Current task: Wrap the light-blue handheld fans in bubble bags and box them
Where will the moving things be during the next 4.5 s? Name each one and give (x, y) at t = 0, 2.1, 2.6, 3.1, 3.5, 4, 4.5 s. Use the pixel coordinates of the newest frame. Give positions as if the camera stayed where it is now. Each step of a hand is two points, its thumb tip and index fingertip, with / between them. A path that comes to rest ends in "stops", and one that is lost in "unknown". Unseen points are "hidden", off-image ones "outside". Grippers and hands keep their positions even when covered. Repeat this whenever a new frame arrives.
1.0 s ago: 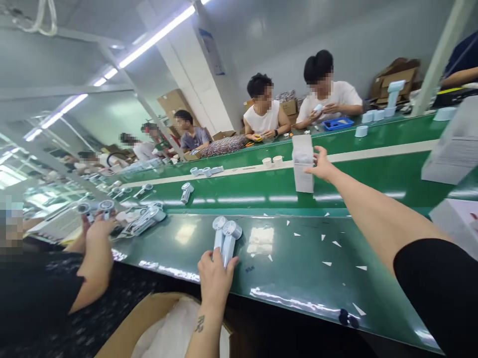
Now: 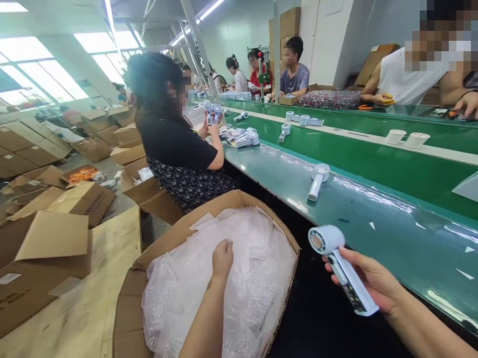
light-blue handheld fan: (341, 266) outside outside outside outside outside outside
clear bubble bag: hidden (424, 230) (408, 206) (443, 208) outside outside outside
left hand: (234, 243)/(234, 245) (429, 190)/(432, 198) (369, 203)/(385, 207) (437, 226)/(435, 230) outside outside outside
right hand: (334, 252)/(329, 249) outside outside outside/(461, 235) outside outside outside

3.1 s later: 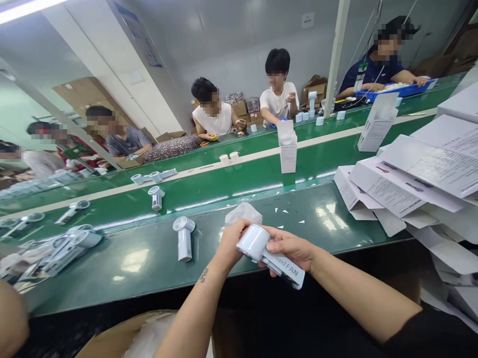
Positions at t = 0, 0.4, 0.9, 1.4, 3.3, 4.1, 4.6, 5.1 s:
light-blue handheld fan: (269, 255) (290, 258) (298, 258) (307, 261) (232, 240) (239, 198) (255, 197) (251, 203)
clear bubble bag: (243, 215) (252, 216) (260, 224) (266, 237) (241, 236) (237, 198) (255, 193) (251, 199)
left hand: (247, 230)/(251, 231) (258, 240)/(260, 241) (274, 251)/(280, 248) (303, 257)/(313, 254) (205, 247)/(207, 237) (208, 199)/(214, 192) (231, 192)/(240, 191) (262, 212)/(256, 202)
right hand: (270, 251)/(253, 230) (281, 247)/(279, 239) (289, 243)/(293, 237) (291, 253)/(296, 237) unknown

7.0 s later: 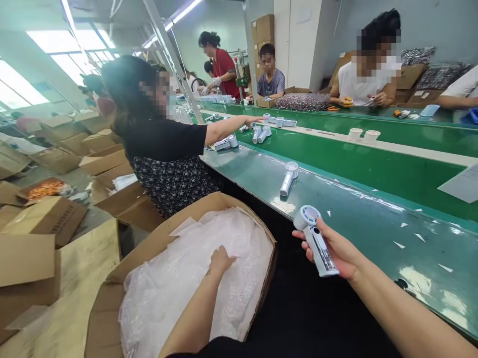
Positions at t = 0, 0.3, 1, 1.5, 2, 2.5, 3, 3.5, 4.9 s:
light-blue handheld fan: (315, 239) (305, 255) (354, 259) (407, 278) (401, 273) (413, 281) (421, 285) (430, 286) (425, 243)
clear bubble bag: hidden (228, 238) (309, 208) (348, 180) (357, 188) (343, 198) (351, 203) (355, 215) (384, 214)
left hand: (235, 248)/(232, 250) (229, 239)/(226, 244) (329, 226)/(328, 223) (353, 241)/(389, 243) (336, 229)/(342, 225) (346, 247)/(365, 242) (339, 239)/(344, 236) (358, 251)/(358, 249) (396, 238)/(393, 240)
right hand: (314, 222)/(300, 228) (302, 234)/(292, 246) (347, 246)/(320, 227) (374, 255)/(362, 229) (383, 243)/(371, 245) (403, 249)/(373, 239) (389, 273)/(382, 251) (404, 271)/(381, 256) (410, 231)/(402, 228)

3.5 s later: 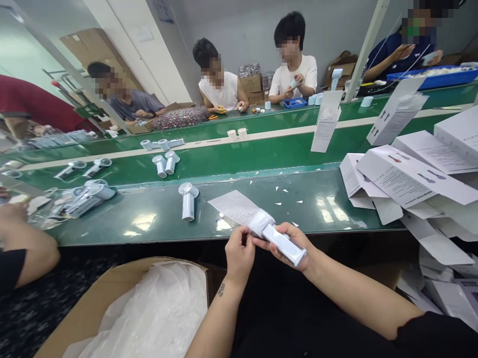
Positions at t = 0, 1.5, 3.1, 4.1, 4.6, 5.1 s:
light-blue handheld fan: (277, 238) (269, 209) (277, 135) (277, 155) (283, 170) (280, 172)
clear bubble bag: (239, 210) (251, 200) (267, 135) (276, 152) (286, 164) (281, 171)
white product box: hidden hidden (324, 169) (347, 176) (358, 167) (320, 154)
left hand: (251, 237)/(251, 235) (260, 214)/(261, 215) (256, 131)/(252, 131) (261, 139)/(266, 144) (277, 157)/(271, 161) (269, 178)/(272, 179)
right hand: (274, 232)/(264, 229) (270, 200)/(265, 201) (294, 139)/(291, 139) (287, 172)/(283, 157) (283, 190)/(280, 165) (277, 194)/(278, 169)

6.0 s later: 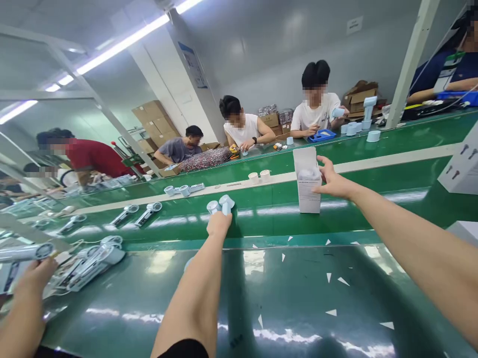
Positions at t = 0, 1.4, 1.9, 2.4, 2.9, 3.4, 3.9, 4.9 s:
white product box: (308, 184) (352, 164) stops
light-blue handheld fan: (226, 206) hidden hidden hidden hidden hidden hidden outside
left hand: (231, 215)/(228, 218) outside outside unknown
right hand: (311, 191)/(315, 160) outside unknown

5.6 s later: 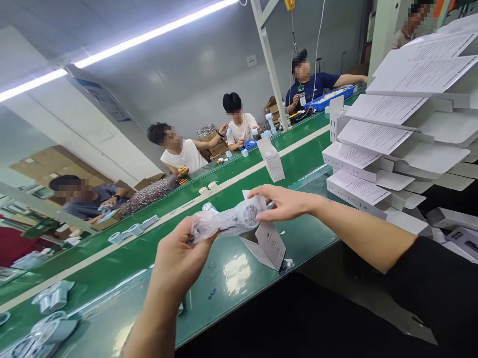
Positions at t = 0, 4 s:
white product box: (264, 242) (182, 271)
right hand: (263, 219)/(247, 201) outside

